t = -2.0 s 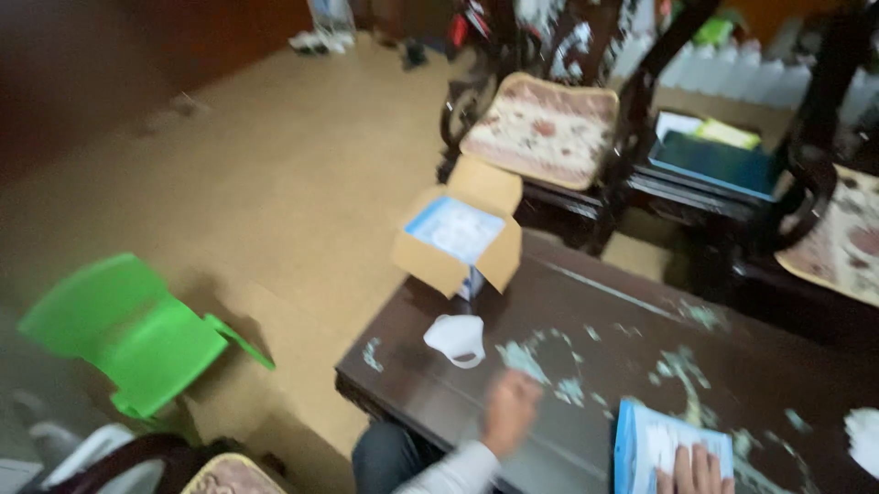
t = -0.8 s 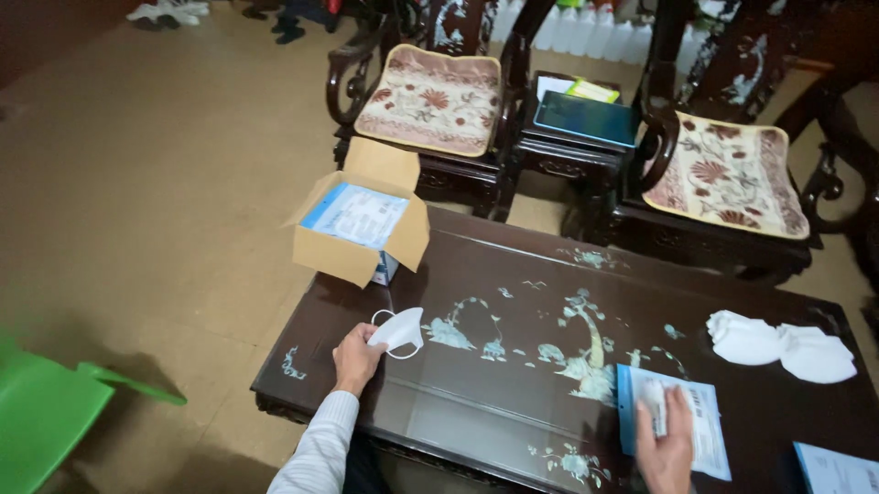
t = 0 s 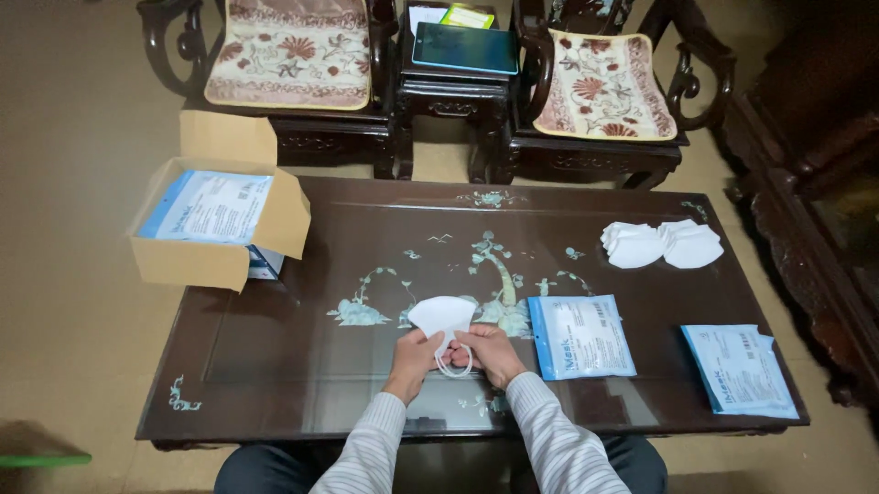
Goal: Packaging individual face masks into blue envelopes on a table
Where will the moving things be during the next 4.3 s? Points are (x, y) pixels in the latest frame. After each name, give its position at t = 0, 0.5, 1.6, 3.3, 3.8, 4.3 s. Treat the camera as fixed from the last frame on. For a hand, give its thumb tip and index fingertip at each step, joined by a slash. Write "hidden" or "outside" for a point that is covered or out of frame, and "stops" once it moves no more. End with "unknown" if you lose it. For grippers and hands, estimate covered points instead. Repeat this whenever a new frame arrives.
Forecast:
white folded face mask: (442, 317) (446, 339) (445, 341) hidden hidden hidden
blue mask envelope: (581, 336) (581, 336) (582, 333) (497, 315) (488, 342) (486, 344)
right hand: (451, 332)/(452, 333) (469, 325)/(459, 330) (552, 340)/(560, 340) (505, 346)/(517, 321) (486, 346)/(493, 315) (477, 346)/(485, 316)

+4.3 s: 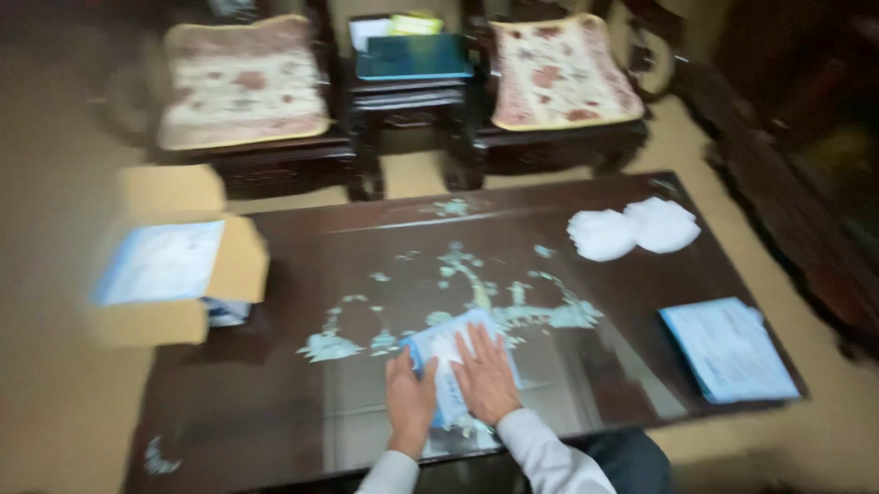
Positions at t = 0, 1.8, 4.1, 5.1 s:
blue mask envelope: (460, 364) (136, 253) hidden hidden
left hand: (434, 361)/(409, 356) (205, 267)/(191, 241) unknown
right hand: (453, 367)/(457, 335) (433, 302)/(441, 275) unknown

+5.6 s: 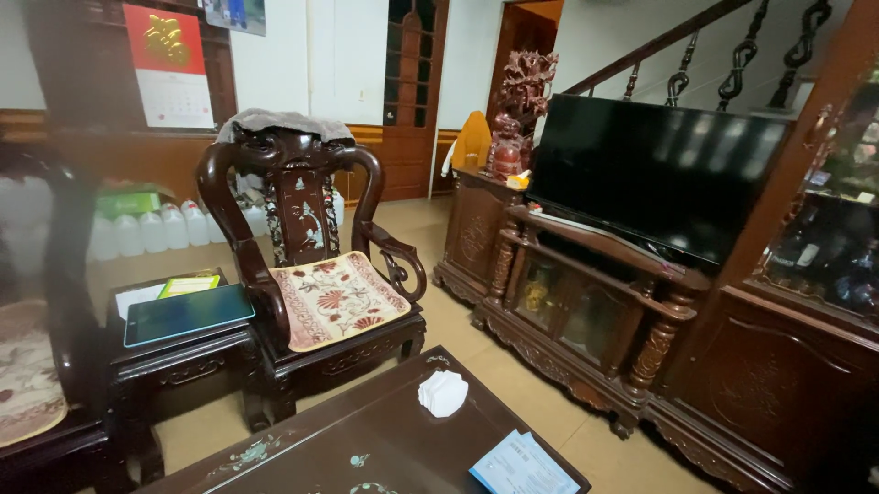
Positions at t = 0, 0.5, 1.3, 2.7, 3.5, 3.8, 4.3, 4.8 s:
blue mask envelope: (523, 468) (523, 468) (523, 468) (524, 473) outside outside outside outside

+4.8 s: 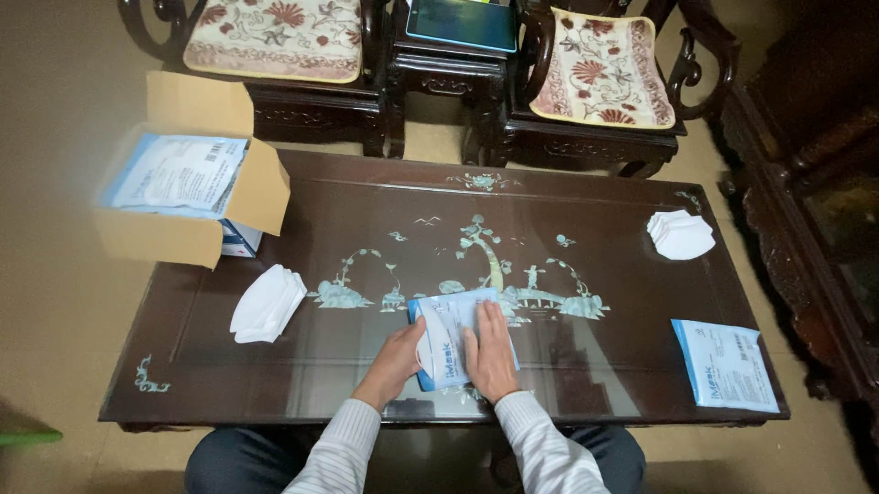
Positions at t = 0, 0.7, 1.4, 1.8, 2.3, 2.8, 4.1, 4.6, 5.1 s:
blue mask envelope: (463, 338) (464, 331) (461, 337) (540, 326) (563, 324) stops
white folded face mask: hidden hidden hidden hidden (267, 305) (268, 304) (434, 314) (434, 315) (433, 333)
left hand: (435, 310)/(436, 326) (458, 329)/(449, 328) (424, 329)/(417, 322) (387, 332)/(385, 323) (257, 312)/(227, 305) (260, 317)/(248, 307) (432, 327)/(431, 332) (432, 337)/(434, 338) (436, 321)/(433, 323)
right hand: (465, 333)/(476, 309) (460, 339)/(467, 309) (442, 348)/(455, 315) (515, 334)/(532, 307) (555, 331)/(566, 311) (550, 332)/(572, 309) (442, 331)/(444, 335) (448, 333)/(446, 336) (451, 327)/(455, 325)

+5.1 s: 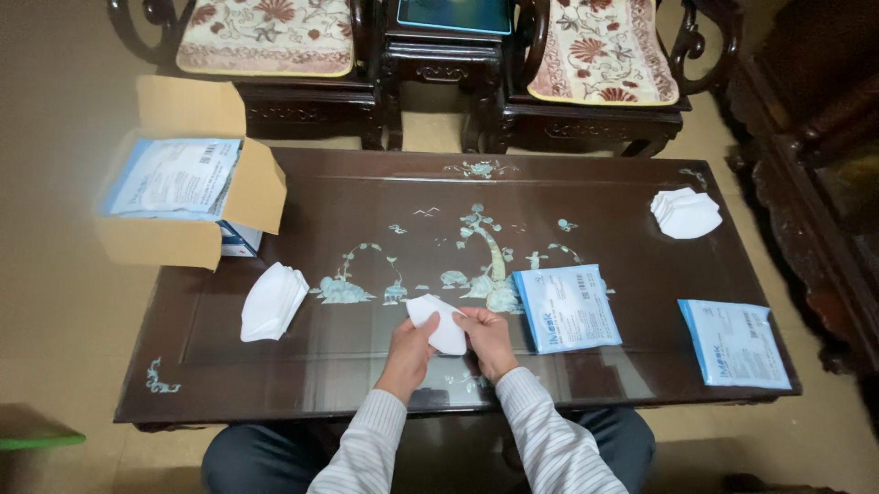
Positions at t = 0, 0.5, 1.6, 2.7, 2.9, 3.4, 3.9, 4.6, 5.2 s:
blue mask envelope: (566, 307) (567, 309) (483, 323) (492, 330) (493, 331) (493, 328) (559, 313) (583, 310) (582, 312)
white folded face mask: (437, 322) (437, 329) (444, 344) hidden hidden hidden hidden hidden hidden
left hand: (438, 310)/(436, 312) (438, 316)/(432, 315) (443, 326)/(422, 339) (486, 332)/(477, 333) (483, 333)/(475, 337) (472, 327)/(460, 330) (413, 319)/(409, 312) (269, 318)/(247, 311) (275, 312)/(274, 311)
right hand: (455, 316)/(460, 313) (525, 323)/(548, 304) (460, 345)/(464, 344) (490, 330)/(499, 301) (488, 331)/(496, 302) (478, 334)/(483, 307) (538, 316)/(552, 293) (566, 311)/(577, 292) (564, 314)/(586, 289)

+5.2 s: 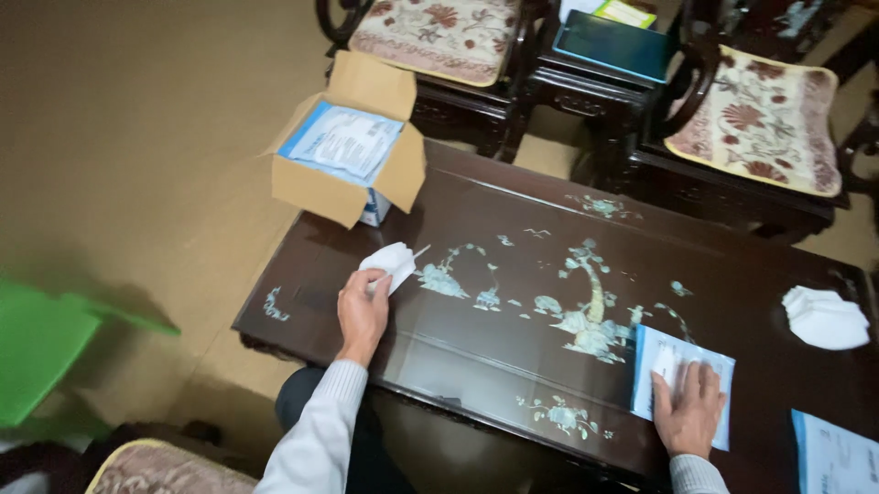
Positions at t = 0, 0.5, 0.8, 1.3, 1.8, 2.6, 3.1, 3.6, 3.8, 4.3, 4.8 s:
blue mask envelope: (683, 386) (687, 388) (687, 388) (687, 388) (687, 388) (685, 387) (686, 387) (677, 385) (609, 358) (583, 360) (583, 366)
white folded face mask: (396, 269) (526, 328) (529, 327) (532, 324) (524, 360) (526, 343) (531, 343) (538, 351) (555, 366) (542, 356) hidden
left hand: (389, 280)/(388, 279) (521, 320)/(518, 320) (524, 323)/(522, 327) (527, 335)/(526, 336) (525, 345)/(527, 340) (532, 339)/(528, 336) (528, 336)/(534, 334) (534, 344)/(538, 344) (553, 360)/(559, 362) (541, 354)/(528, 357) (577, 360)/(572, 351)
right hand: (659, 380)/(690, 363) (548, 336)/(549, 328) (541, 338)/(541, 339) (539, 342)/(538, 342) (540, 351)/(540, 342) (646, 371)/(666, 366) (636, 380)/(652, 377) (626, 383)/(633, 384) (571, 384)/(576, 371) (554, 374)/(554, 373) (579, 368)/(599, 342)

